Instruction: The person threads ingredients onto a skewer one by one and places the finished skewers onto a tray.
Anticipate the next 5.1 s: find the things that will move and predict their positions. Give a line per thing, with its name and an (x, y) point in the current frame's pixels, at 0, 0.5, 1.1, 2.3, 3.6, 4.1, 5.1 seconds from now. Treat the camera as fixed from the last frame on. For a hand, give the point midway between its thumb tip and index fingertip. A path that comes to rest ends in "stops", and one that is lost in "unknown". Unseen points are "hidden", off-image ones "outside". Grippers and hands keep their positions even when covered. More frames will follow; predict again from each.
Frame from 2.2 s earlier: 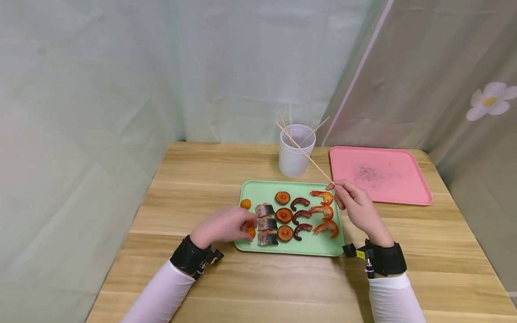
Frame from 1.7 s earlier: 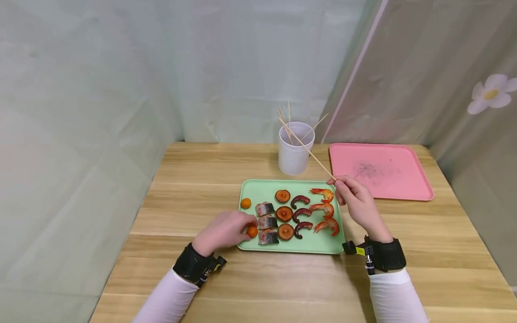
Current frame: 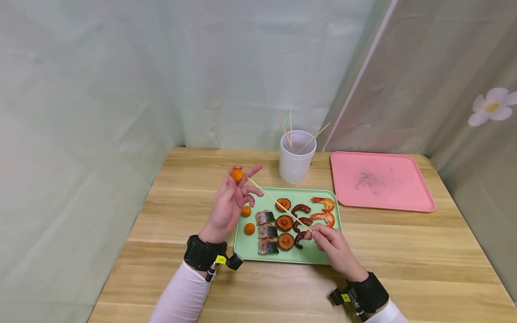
wooden skewer: (282, 207) (280, 210) (280, 214) (277, 208) (289, 196) stops
orange meatball: (237, 175) (237, 176) (246, 184) (276, 208) (298, 214) stops
left hand: (228, 172) (230, 172) (243, 183) (274, 208) (276, 202) (254, 206) (244, 225)
right hand: (301, 236) (299, 237) (295, 239) (287, 241) (295, 234) stops

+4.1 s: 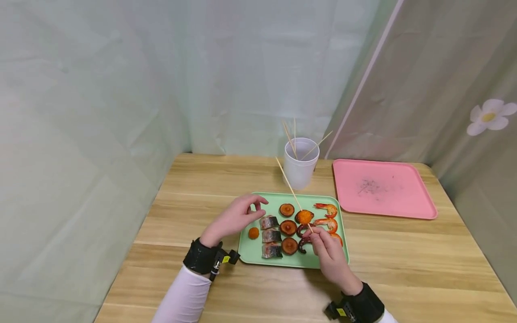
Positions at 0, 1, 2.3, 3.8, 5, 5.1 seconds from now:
wooden skewer: (296, 198) (296, 199) (295, 199) (297, 199) (276, 218) (276, 218)
orange meatball: (305, 217) (304, 217) (304, 217) (305, 217) (293, 232) (292, 232)
orange meatball: (253, 233) (253, 233) (254, 232) (255, 200) (233, 186) (232, 186)
left hand: (259, 209) (248, 228) (247, 235) (251, 204) (227, 187) (226, 187)
right hand: (301, 237) (301, 237) (300, 236) (301, 237) (293, 247) (293, 247)

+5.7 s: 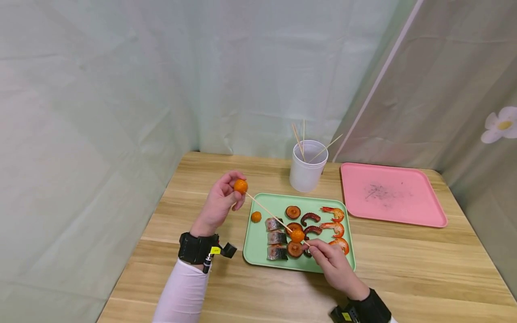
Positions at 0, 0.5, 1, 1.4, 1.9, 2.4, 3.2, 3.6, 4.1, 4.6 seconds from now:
wooden skewer: (280, 223) (280, 222) (284, 224) (282, 225) (282, 225) (281, 223) (275, 226) (273, 224) (276, 222) (257, 207)
orange meatball: (297, 236) (297, 235) (298, 235) (297, 235) (295, 236) (295, 234) (286, 239) (287, 241) (289, 236) (272, 224)
orange meatball: (240, 186) (241, 188) (249, 193) (250, 195) (254, 195) (251, 193) (262, 206) (264, 211) (262, 210) (260, 208)
left hand: (232, 187) (237, 188) (250, 195) (255, 197) (257, 198) (254, 196) (262, 210) (261, 207) (261, 206) (255, 203)
right hand: (298, 249) (300, 250) (299, 248) (297, 248) (295, 248) (296, 247) (284, 255) (284, 256) (283, 246) (267, 235)

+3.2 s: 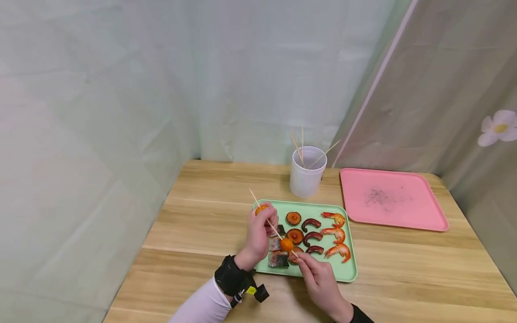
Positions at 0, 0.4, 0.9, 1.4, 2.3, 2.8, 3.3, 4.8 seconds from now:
wooden skewer: (275, 231) (274, 229) (276, 227) (257, 211) (289, 190) stops
orange meatball: (287, 244) (287, 246) (290, 240) (272, 228) (302, 208) stops
orange meatball: (262, 211) (264, 215) (262, 214) (260, 213) (289, 190) stops
orange meatball: (256, 222) (256, 222) (256, 222) (256, 222) (256, 222) (256, 222) (257, 223) (256, 200)
left hand: (262, 215) (261, 212) (261, 211) (255, 208) (245, 191) (248, 203) (251, 219) (252, 202)
right hand: (285, 260) (285, 261) (284, 251) (267, 240) (296, 221) stops

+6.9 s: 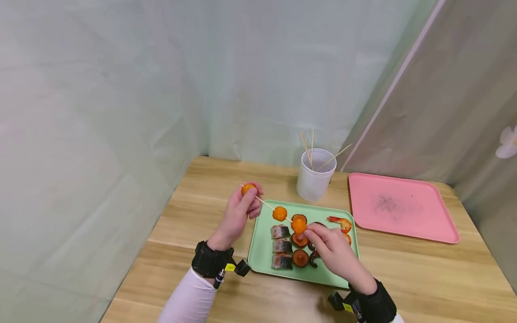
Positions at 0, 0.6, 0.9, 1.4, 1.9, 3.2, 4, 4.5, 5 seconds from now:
wooden skewer: (279, 213) (279, 209) (278, 205) (307, 187) (351, 179) (441, 212) (444, 216) (446, 218) (446, 220)
orange meatball: (298, 225) (299, 221) (298, 217) (324, 202) (368, 196) (449, 226) (450, 228) stops
orange meatball: (279, 214) (280, 210) (279, 205) (307, 188) (352, 180) (441, 212) (443, 215) stops
orange meatball: (248, 190) (249, 188) (247, 185) (278, 161) (327, 150) (431, 191) (434, 193) stops
left hand: (250, 192) (248, 186) (246, 181) (254, 183) (254, 184) (257, 186) (260, 190) (260, 190) (255, 189)
right hand: (294, 236) (297, 231) (301, 227) (324, 216) (367, 211) (451, 240) (457, 246) (455, 248) (463, 235)

